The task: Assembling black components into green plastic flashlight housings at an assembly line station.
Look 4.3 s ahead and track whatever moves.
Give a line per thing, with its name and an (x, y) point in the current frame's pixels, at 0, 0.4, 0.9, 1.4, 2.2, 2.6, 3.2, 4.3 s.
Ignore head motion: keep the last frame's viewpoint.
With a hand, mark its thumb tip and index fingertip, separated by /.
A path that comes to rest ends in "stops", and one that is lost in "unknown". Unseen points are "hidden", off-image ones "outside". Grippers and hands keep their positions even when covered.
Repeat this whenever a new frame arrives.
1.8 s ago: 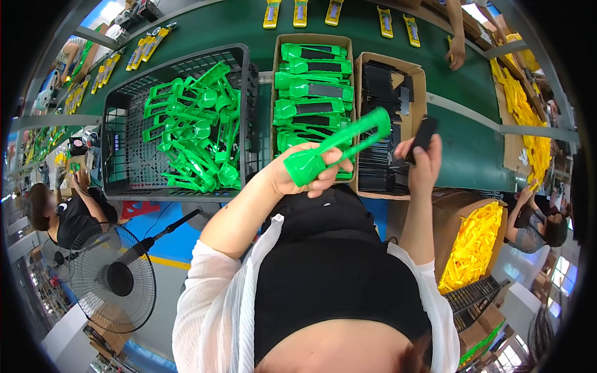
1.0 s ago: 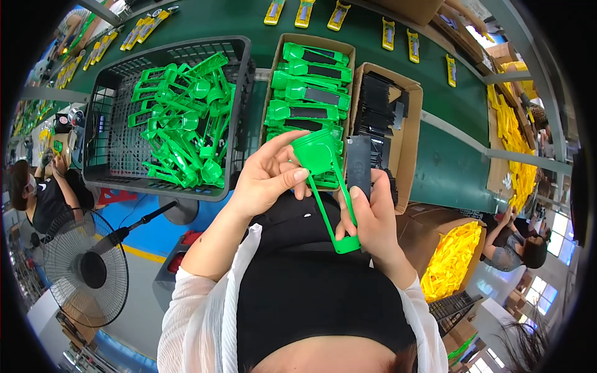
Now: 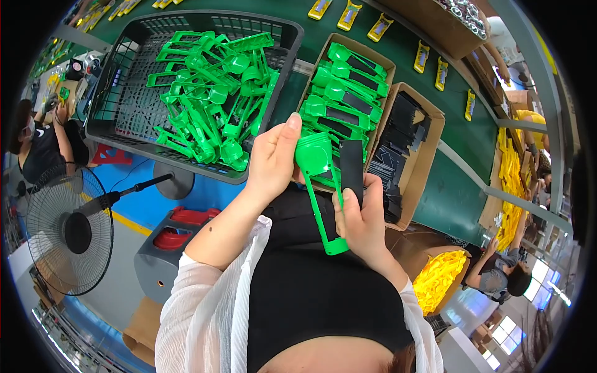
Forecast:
green plastic flashlight housing: (323, 191) (320, 191) (331, 184) (302, 116) (329, 166) (328, 165) (329, 167) (332, 141)
black rectangular panel: (352, 171) (346, 170) (356, 164) (396, 162) (361, 175) (356, 174) (350, 178) (353, 149)
left hand: (294, 117)/(301, 151) (283, 120)/(293, 149) (308, 166)/(329, 150) (297, 136)/(313, 136) (321, 161)/(324, 156) (316, 158)/(320, 155) (328, 175)/(309, 164) (333, 151)/(338, 125)
right hand: (344, 192)/(351, 182) (340, 191)/(346, 180) (354, 179)/(348, 170) (376, 159)/(374, 154) (367, 174)/(371, 187) (363, 172)/(366, 186) (349, 172)/(359, 173) (378, 164)/(387, 166)

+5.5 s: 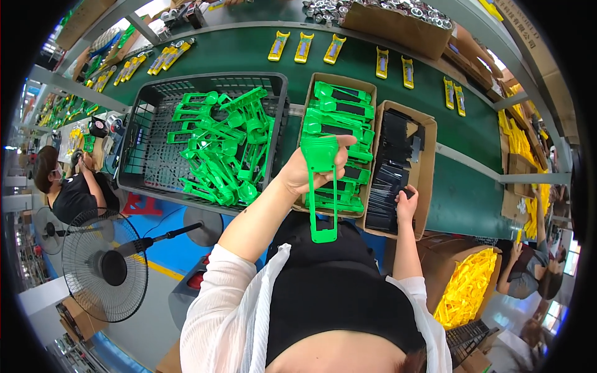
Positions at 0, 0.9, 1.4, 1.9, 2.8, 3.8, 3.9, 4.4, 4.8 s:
green plastic flashlight housing: (322, 186) (324, 194) (339, 147) (369, 148) (338, 153) (354, 181) (358, 182) (371, 195) (390, 196)
black rectangular panel: (407, 193) (410, 188) (373, 186) (367, 177) (381, 176) hidden hidden hidden hidden
left hand: (328, 150)/(352, 139) (337, 156)/(356, 151) (326, 161)/(337, 162) (355, 169)/(367, 162) (321, 166)/(328, 159) (338, 190)/(342, 187) (336, 189)/(338, 187) (353, 183)/(352, 181) (358, 188)/(357, 185)
right hand: (401, 190)/(407, 185) (404, 186)/(404, 182) (386, 183)/(385, 180) (374, 180)/(370, 175) (399, 183)/(396, 187) (372, 198)/(392, 198) (367, 196)/(386, 193) (371, 198)/(380, 197) (378, 196)/(385, 198)

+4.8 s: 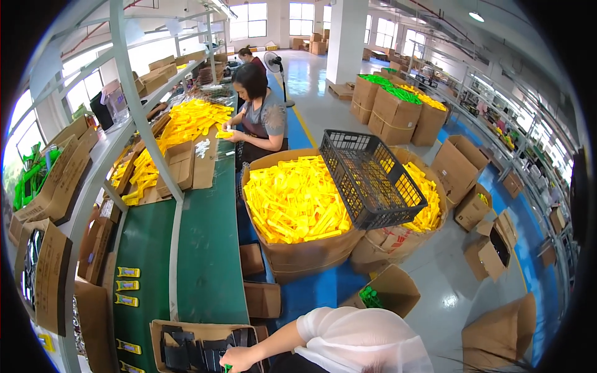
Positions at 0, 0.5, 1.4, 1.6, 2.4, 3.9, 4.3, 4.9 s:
green plastic flashlight housing: (228, 368) outside outside outside outside stops
black rectangular panel: hidden hidden hidden hidden hidden (216, 321) (218, 371) outside
right hand: outside/(233, 367) outside/(232, 372) outside outside (237, 344)/(237, 340) (219, 327)/(221, 323) (223, 372)/(224, 369) outside

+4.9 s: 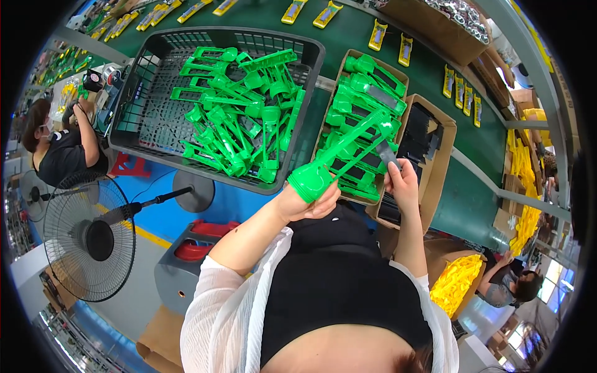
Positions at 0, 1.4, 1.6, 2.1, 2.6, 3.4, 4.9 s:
green plastic flashlight housing: (341, 155) (339, 123) (342, 127) (355, 176) (350, 176) (364, 178) (382, 97)
black rectangular panel: (387, 156) (369, 171) (371, 174) (364, 177) (358, 177) (365, 182) (385, 99)
left hand: (328, 174)/(315, 200) (312, 144)/(310, 160) (317, 149)/(314, 162) (331, 172)/(335, 166) (325, 171)/(327, 167) (346, 180)/(339, 173) (257, 86)/(254, 82)
right hand: (391, 163)/(391, 166) (380, 177)/(384, 185) (381, 178)/(384, 186) (375, 180)/(381, 190) (369, 179)/(379, 192) (370, 182)/(379, 184) (416, 180)/(414, 183)

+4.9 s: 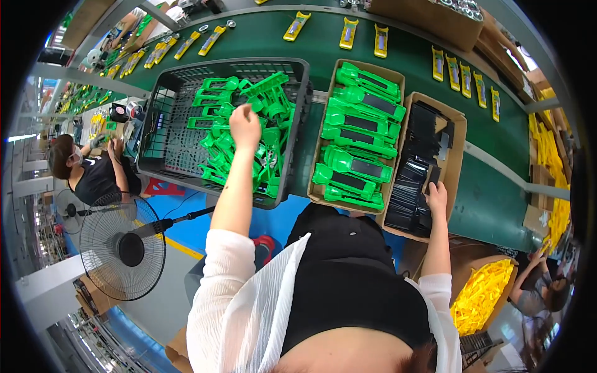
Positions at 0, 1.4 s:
green plastic flashlight housing: (254, 105) (362, 188)
black rectangular panel: (433, 179) (419, 169)
left hand: (255, 110)/(253, 106) (314, 166)/(323, 163)
right hand: (430, 183)/(430, 186) (418, 180)/(416, 180)

